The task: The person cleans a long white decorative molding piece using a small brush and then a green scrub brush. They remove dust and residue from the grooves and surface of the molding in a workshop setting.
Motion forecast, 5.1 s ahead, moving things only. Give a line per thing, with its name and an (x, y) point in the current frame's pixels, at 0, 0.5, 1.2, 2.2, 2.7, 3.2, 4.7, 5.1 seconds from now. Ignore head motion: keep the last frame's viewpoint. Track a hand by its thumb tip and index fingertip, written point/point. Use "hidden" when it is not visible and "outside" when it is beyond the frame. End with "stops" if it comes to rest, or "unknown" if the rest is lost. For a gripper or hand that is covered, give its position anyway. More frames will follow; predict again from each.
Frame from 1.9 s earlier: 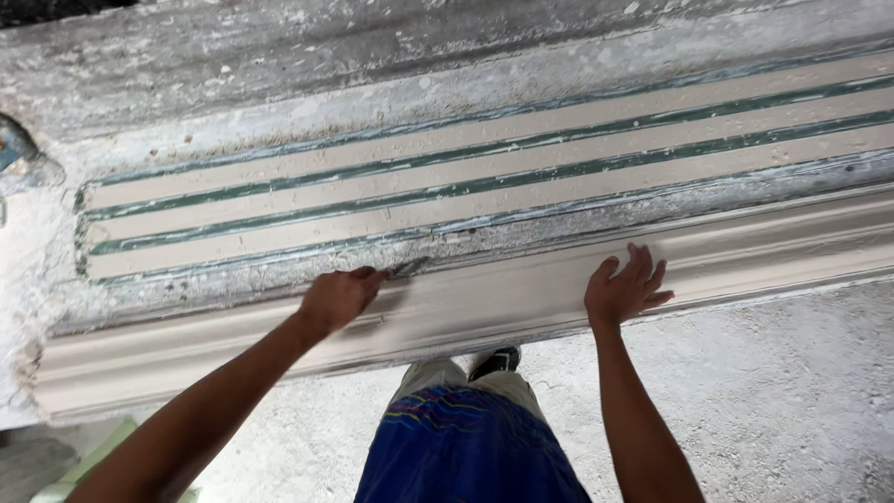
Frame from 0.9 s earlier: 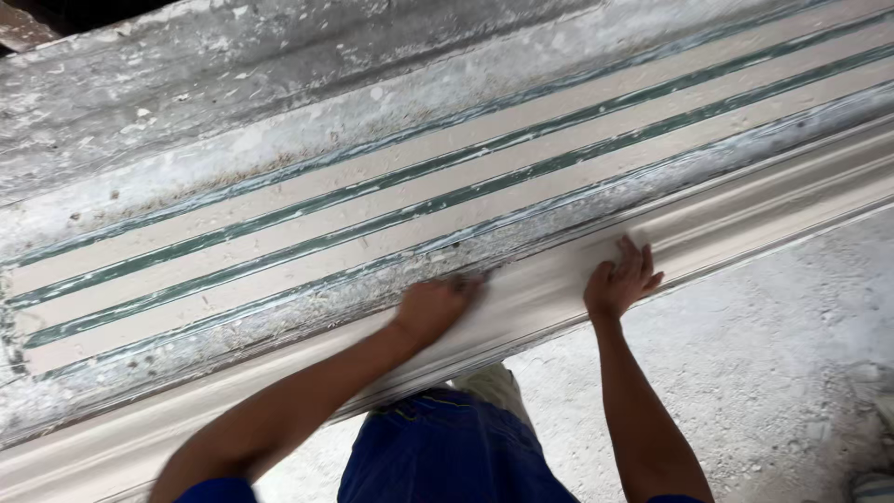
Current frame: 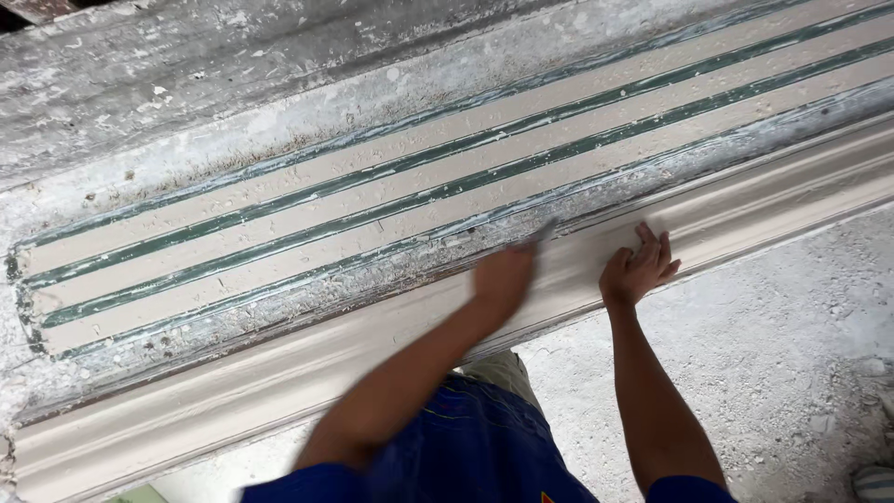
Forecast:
small dark brush with purple handle: (536, 238) (427, 273) (434, 274) (608, 221) (455, 261) (618, 201) (726, 169) (569, 247)
left hand: (518, 261)/(536, 233) (411, 285)/(418, 270) (405, 301)/(420, 270) (576, 243)/(593, 233) (448, 280)/(447, 268) (597, 221)/(595, 207) (717, 190)/(705, 170) (544, 276)/(568, 250)
right hand: (630, 251)/(637, 229) (629, 244)/(642, 224) (695, 195)/(711, 179) (682, 219)/(713, 195) (677, 222)/(711, 193) (679, 220)/(707, 195) (665, 244)/(703, 209) (671, 244)/(695, 218)

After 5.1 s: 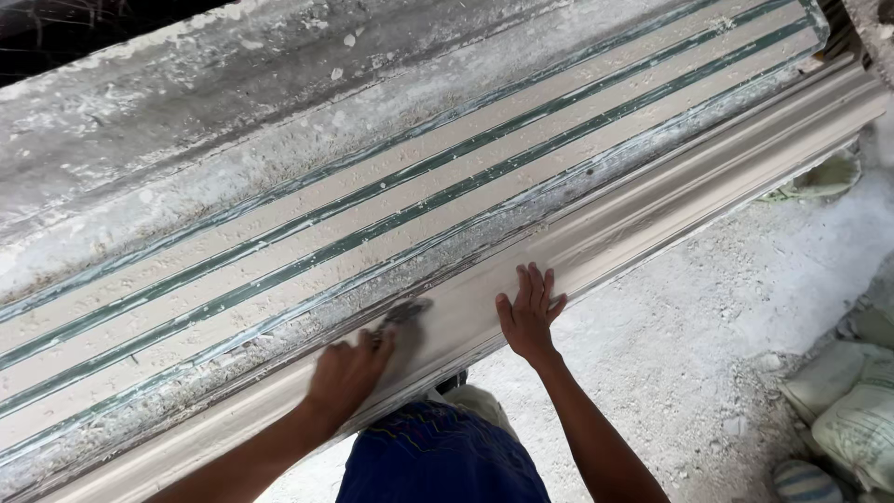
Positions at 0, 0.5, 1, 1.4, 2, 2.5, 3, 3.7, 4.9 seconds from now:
small dark brush with purple handle: (395, 320) (469, 277) (600, 221) (420, 277) (394, 301) (635, 192) (566, 216) (564, 233) (611, 211)
left hand: (373, 353)/(394, 323) (435, 307)/(451, 288) (580, 231)/(575, 231) (415, 290)/(413, 269) (382, 321)/(374, 303) (634, 222)/(623, 196) (555, 248)/(554, 226) (559, 252)/(570, 227) (589, 229)/(601, 212)
right hand: (502, 298)/(522, 271) (536, 299)/(553, 267) (608, 237)/(633, 205) (616, 225)/(640, 196) (626, 228)/(652, 200) (630, 239)/(655, 206) (617, 244)/(642, 215) (712, 184)/(736, 155) (721, 192)/(740, 166)

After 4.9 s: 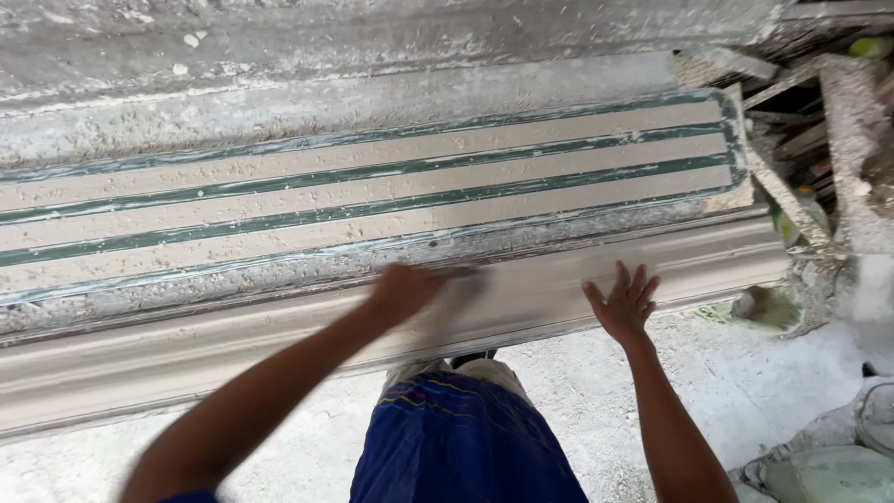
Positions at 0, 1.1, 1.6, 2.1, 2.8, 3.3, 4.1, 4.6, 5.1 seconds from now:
small dark brush with purple handle: (454, 275) (467, 265) (528, 250) (679, 241) (621, 255) (551, 268) (728, 240) (685, 243) (658, 242)
left hand: (423, 287)/(444, 274) (449, 282)/(449, 265) (514, 266)/(515, 244) (652, 260)/(655, 238) (590, 265)/(596, 257) (541, 280)/(555, 261) (697, 250)/(701, 243) (667, 255)/(690, 242) (638, 258)/(655, 236)
right hand: (584, 288)/(622, 265) (585, 292)/(624, 268) (677, 287)/(709, 264) (753, 247)/(800, 239) (749, 249)/(796, 249) (752, 251)/(795, 250) (753, 251)/(789, 252) stops

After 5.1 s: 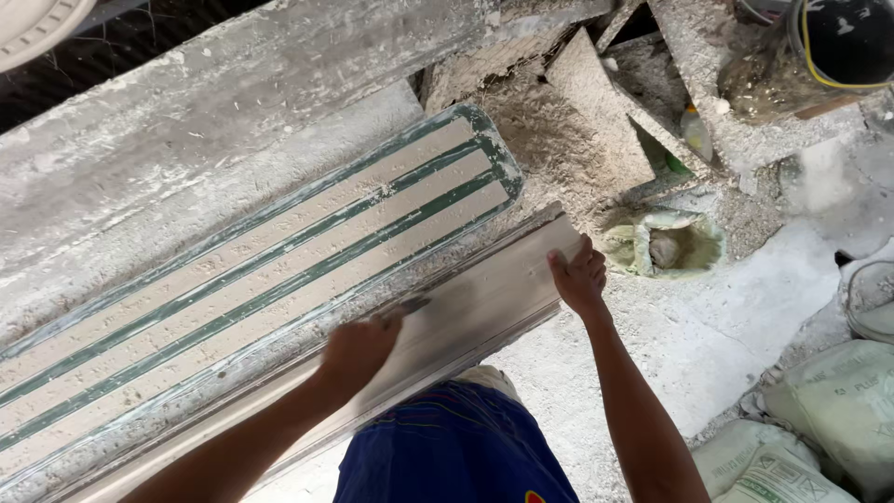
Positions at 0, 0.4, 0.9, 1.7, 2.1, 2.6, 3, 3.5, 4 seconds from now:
small dark brush with purple handle: (405, 307) (488, 264) (493, 268) (507, 244) (424, 295) (455, 271) (501, 250) (543, 249) (537, 235)
left hand: (386, 334)/(400, 302) (470, 298)/(471, 291) (500, 285)/(495, 286) (497, 266)/(495, 251) (422, 308)/(429, 281) (446, 290)/(439, 275) (492, 257)/(486, 254) (515, 247)/(509, 243) (531, 242)/(532, 227)

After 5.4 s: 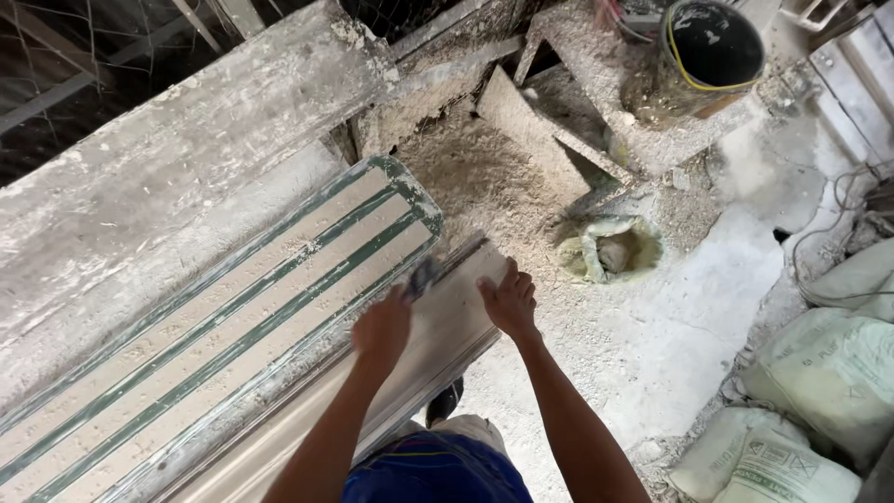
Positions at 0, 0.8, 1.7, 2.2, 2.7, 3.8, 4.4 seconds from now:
small dark brush with purple handle: (413, 286) (457, 250) outside outside outside outside outside
left hand: (412, 299)/(407, 296) (458, 274)/(450, 260) outside outside outside outside outside
right hand: (478, 289)/(510, 266) (469, 288)/(500, 263) outside outside outside outside outside

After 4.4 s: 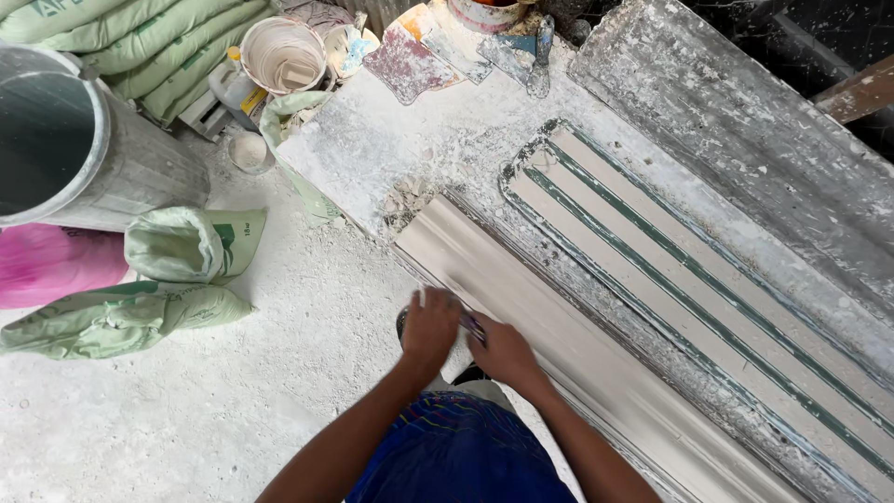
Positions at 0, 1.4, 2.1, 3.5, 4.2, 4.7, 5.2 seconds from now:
small dark brush with purple handle: (465, 323) (438, 303) (447, 295) (473, 267) (487, 209) (509, 194) (516, 187)
left hand: (442, 322)/(445, 296) (421, 306)/(418, 284) (466, 331)/(466, 317) (449, 243)/(470, 254) (470, 219)/(467, 204) (496, 223)/(481, 211) (499, 214)/(486, 202)
right hand: (470, 341)/(467, 318) (434, 312)/(434, 294) (460, 346)/(474, 303) (580, 382)/(578, 382) (584, 383)/(574, 378) (576, 377)/(566, 373) (577, 372)/(563, 369)

